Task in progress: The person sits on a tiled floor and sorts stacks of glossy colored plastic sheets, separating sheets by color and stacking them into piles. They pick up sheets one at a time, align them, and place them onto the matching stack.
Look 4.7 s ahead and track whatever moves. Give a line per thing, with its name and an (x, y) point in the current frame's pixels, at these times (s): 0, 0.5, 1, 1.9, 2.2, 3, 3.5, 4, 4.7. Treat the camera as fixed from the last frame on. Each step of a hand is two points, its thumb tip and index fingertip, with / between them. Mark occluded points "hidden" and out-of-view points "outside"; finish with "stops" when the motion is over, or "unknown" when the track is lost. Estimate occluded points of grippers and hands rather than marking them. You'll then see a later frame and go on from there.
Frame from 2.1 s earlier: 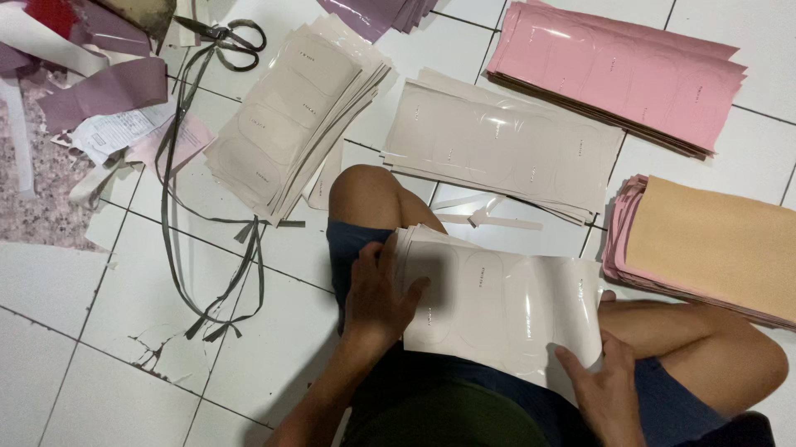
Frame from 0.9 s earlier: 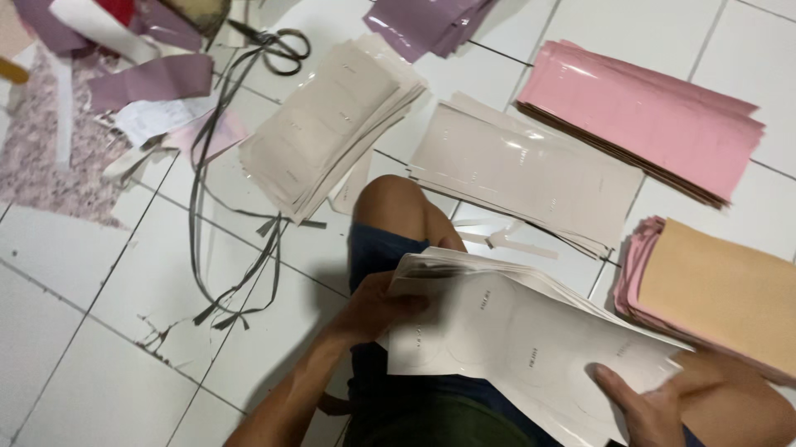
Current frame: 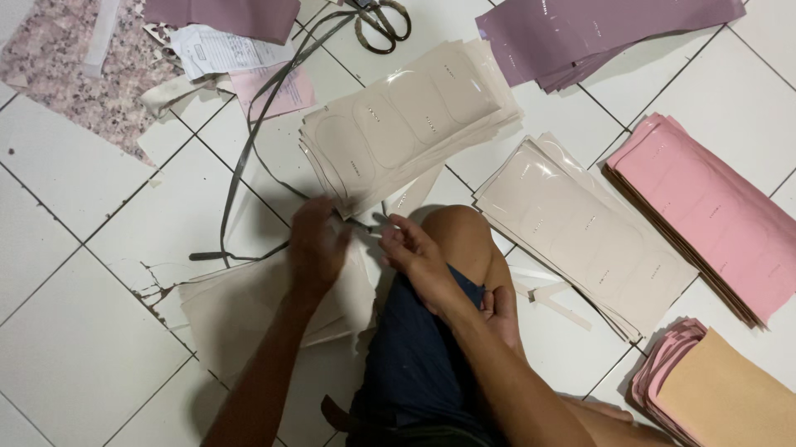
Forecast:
thick stack of beige glossy sheets: (408, 122) (410, 113) (412, 102) (411, 98) (397, 62) (573, 125) (448, 88) (389, 130) (389, 130)
single beige glossy sheet: (413, 190) (413, 190) (413, 190) (413, 190) (413, 190) (389, 158) (243, 154) (198, 145) (386, 72)
left hand: (352, 230)/(333, 200) (356, 180)/(356, 173) (349, 152)/(351, 147) (373, 178)/(371, 138) (357, 130)/(357, 70) (376, 136)/(360, 130) (201, 183)/(189, 157) (206, 196)/(208, 172) (323, 151)/(320, 135)
right hand: (388, 246)/(389, 222) (382, 250)/(378, 226) (407, 164)/(422, 168) (406, 124)/(416, 144) (412, 75)/(397, 80) (640, 147)/(617, 122) (515, 106)/(481, 92) (415, 151)/(437, 151) (465, 80)/(461, 91)

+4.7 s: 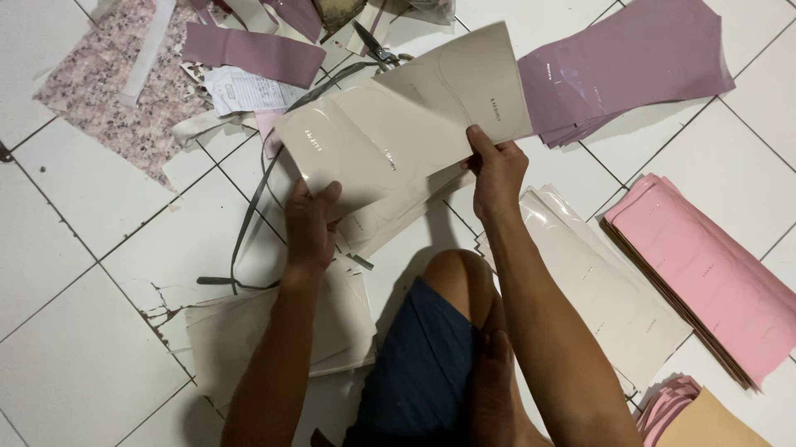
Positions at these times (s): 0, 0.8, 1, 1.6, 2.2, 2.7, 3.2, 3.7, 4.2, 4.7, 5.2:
thin stack of beige glossy sheets: (280, 338) (280, 338) (280, 338) (280, 338) (280, 338) (280, 338) (280, 338) (280, 338) (302, 325) (283, 322) (288, 351)
thick stack of beige glossy sheets: (398, 214) (403, 149) (402, 149) (395, 160) (401, 153) (399, 156) (404, 133) (388, 158) (399, 189) stops
left hand: (335, 189)/(333, 173) (368, 186)/(371, 170) (363, 175)/(365, 165) (387, 216)/(381, 179) (382, 182)/(369, 172) (382, 203)/(383, 171) (368, 139)/(360, 128) (383, 199)/(386, 182) (225, 290)/(197, 283) (231, 329)/(190, 325) (241, 371)/(230, 367)
right hand: (473, 133)/(469, 142) (409, 240)/(411, 220) (398, 271)/(400, 255) (400, 274)/(400, 260) (389, 268)/(398, 256) (380, 251)/(393, 230) (380, 255)/(393, 244) (382, 250)/(391, 237) (378, 276)/(392, 260) (345, 298)/(362, 257) (342, 318)/(357, 316)

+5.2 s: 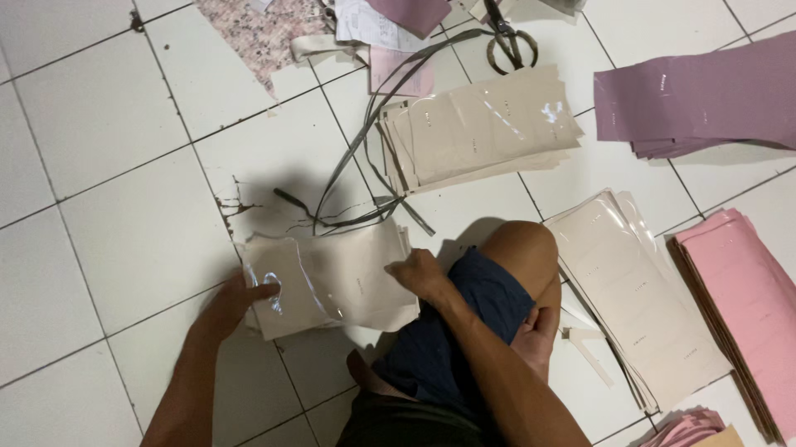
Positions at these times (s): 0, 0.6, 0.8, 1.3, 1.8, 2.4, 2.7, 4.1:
thin stack of beige glossy sheets: (331, 279) (450, 166) (490, 114) (468, 127) stops
stack of pale cream glossy sheets: (637, 298) (637, 298) (637, 298) (637, 298) (621, 298) (615, 313) (623, 319) (620, 324)
left hand: (279, 288)/(266, 283) (344, 192)/(336, 173) (391, 138)/(390, 124) (399, 146)/(377, 141) (551, 233)/(547, 192) (575, 237)/(563, 207) (581, 236)/(586, 222) (572, 242)/(580, 218)
right hand: (385, 266)/(396, 271) (552, 160)/(550, 161) (599, 88)/(593, 91) (565, 263)/(568, 256) (615, 372)/(665, 391) (623, 367)/(631, 380) (631, 380)/(638, 379) (631, 385)/(631, 380)

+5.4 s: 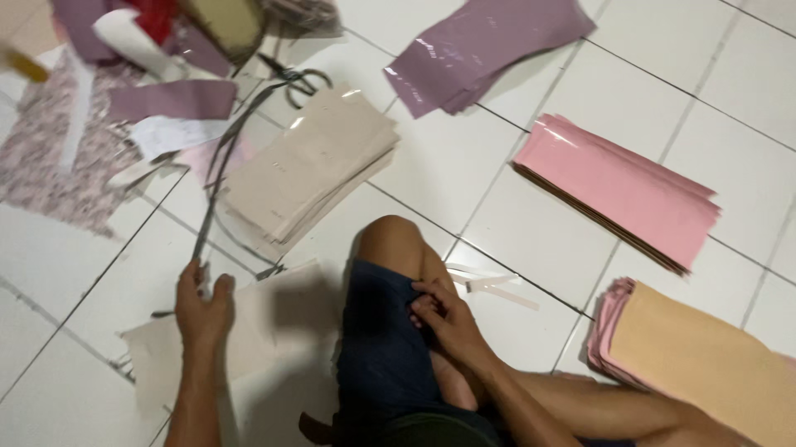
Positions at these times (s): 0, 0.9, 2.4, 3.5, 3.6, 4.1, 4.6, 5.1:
stack of pale cream glossy sheets: (243, 329) hidden (261, 314) stops
stack of pink glossy sheets: (618, 190) (618, 190) (619, 192) (609, 187) (588, 188) (118, 257) outside (130, 218)
left hand: (226, 275)/(197, 259) (560, 325)/(543, 306) (550, 157)/(534, 161) (573, 183)/(573, 178) (549, 171)/(552, 164) (90, 210)/(55, 214) outside (207, 256)/(208, 252)
right hand: (415, 304)/(409, 286) (702, 428)/(673, 418) (590, 347)/(594, 341) (565, 311)/(554, 301) (557, 307)/(546, 300) (526, 262)/(519, 263) (470, 268)/(464, 263) (477, 263)/(469, 253)

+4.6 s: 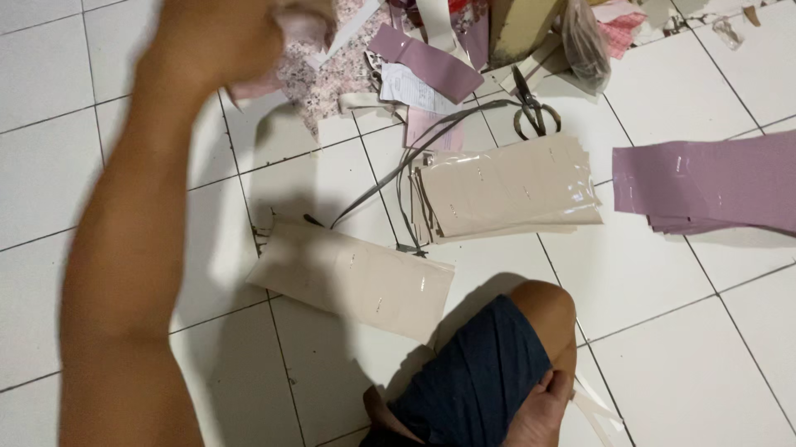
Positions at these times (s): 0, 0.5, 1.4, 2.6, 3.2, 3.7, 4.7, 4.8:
stack of pink glossy sheets: (276, 50) (320, 133) (288, 137) stops
stack of purple glossy sheets: (706, 184) (706, 184) (706, 184) (741, 239) (681, 432) outside outside outside
left hand: (251, 48)/(253, 10) (344, 198)/(347, 194) (501, 221)/(508, 195) (705, 260)/(667, 244) outside outside/(627, 424) (594, 369)/(593, 322) (585, 363)/(572, 317)
right hand: (559, 375)/(554, 365) (569, 376)/(565, 360) (586, 440)/(591, 435) (578, 401)/(584, 397) outside outside outside outside

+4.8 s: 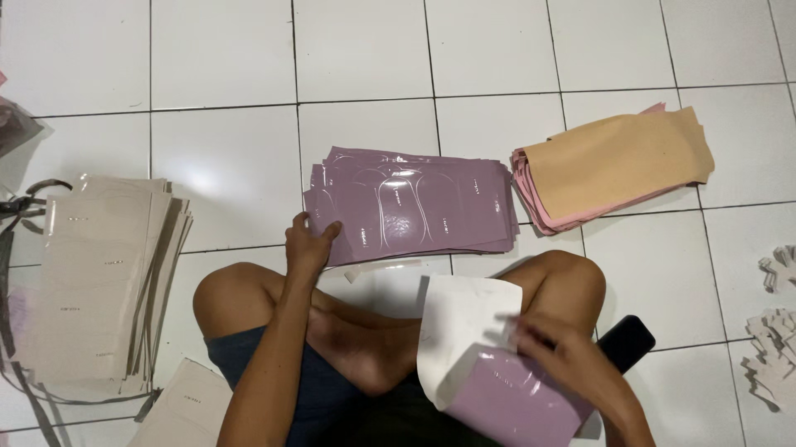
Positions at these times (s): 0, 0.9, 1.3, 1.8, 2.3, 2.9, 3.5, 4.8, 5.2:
curled purple sheet with white back: (491, 366) (481, 345) stops
pair of purple glossy sheets: hidden (436, 219) (428, 218) (434, 220) (429, 221) (438, 221) (362, 302) (307, 334) (307, 334)
purple glossy sheet: hidden hidden hidden hidden hidden hidden hidden (425, 188) (443, 208)
left hand: (339, 225)/(305, 213) (346, 223)/(340, 221) (333, 221)/(324, 218) (343, 231)/(333, 219) (337, 222)/(332, 220) (375, 271)/(383, 244) (280, 341)/(278, 316) (422, 292)/(406, 261) (413, 249)/(390, 225)
right hand: (512, 342)/(506, 320) (530, 219)/(538, 219) (522, 221)/(526, 223) (517, 229)/(525, 231) (516, 227)/(523, 229) (498, 227)/(517, 180) (400, 239)/(395, 213) (460, 162)/(461, 154) (474, 222)/(479, 222)

